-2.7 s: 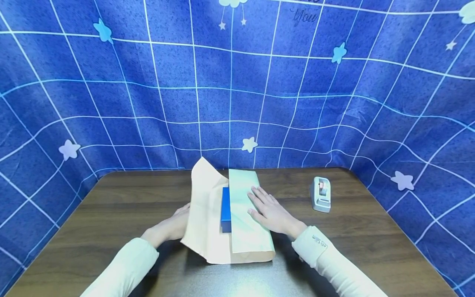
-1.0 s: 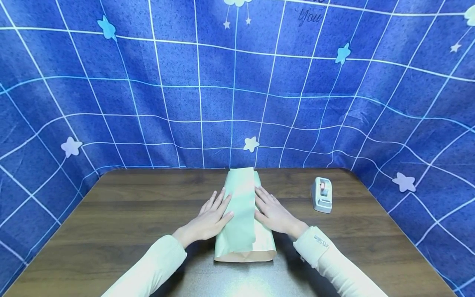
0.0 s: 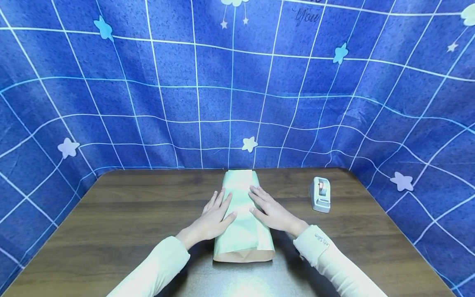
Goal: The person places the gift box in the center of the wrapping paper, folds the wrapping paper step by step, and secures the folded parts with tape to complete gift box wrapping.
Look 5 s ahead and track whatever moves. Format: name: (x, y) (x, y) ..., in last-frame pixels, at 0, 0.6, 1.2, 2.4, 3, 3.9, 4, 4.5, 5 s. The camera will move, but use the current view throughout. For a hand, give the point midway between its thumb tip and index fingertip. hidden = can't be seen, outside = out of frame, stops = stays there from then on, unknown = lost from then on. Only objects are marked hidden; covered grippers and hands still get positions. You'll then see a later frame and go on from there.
right hand: (245, 200) (246, 200) (245, 200) (246, 200) (246, 201) (252, 194) (255, 192) (292, 185) (321, 194)

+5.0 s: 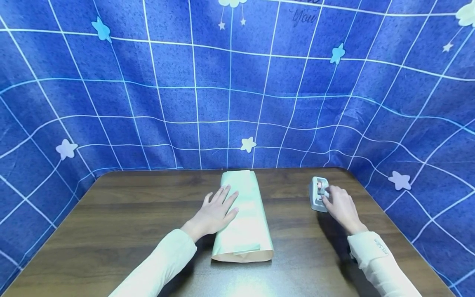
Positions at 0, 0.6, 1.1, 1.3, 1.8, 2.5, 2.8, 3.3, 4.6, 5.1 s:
right hand: (320, 194) (318, 201) (318, 201) (318, 200) (318, 199) (324, 196) (324, 197) (323, 198) (319, 206) (320, 209)

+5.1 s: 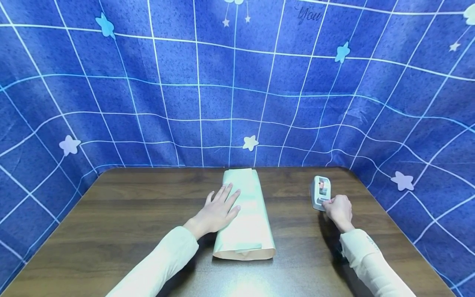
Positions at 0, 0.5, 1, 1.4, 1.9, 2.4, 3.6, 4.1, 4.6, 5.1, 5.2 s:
piece of clear tape: (324, 201) (323, 202) (328, 204) (328, 196) (303, 186) (277, 193) (256, 194) (256, 191) stops
right hand: (322, 208) (325, 207) (331, 209) (329, 198) (300, 187) (273, 192) (252, 196) (251, 190) stops

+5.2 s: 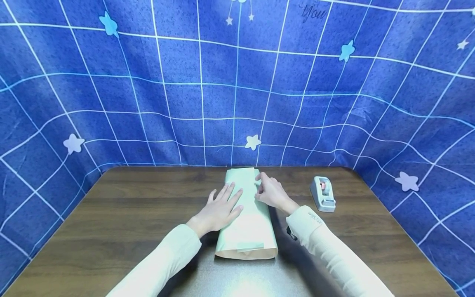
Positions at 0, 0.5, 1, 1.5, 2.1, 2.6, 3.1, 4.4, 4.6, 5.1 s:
right hand: (251, 187) (254, 189) (258, 191) (259, 193) (252, 202) (254, 213) stops

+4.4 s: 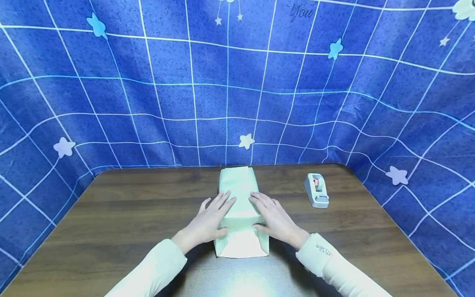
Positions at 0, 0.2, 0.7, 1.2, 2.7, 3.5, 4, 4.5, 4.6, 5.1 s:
right hand: (246, 212) (246, 213) (246, 212) (248, 212) (262, 238) (260, 231) (259, 227) (247, 208) stops

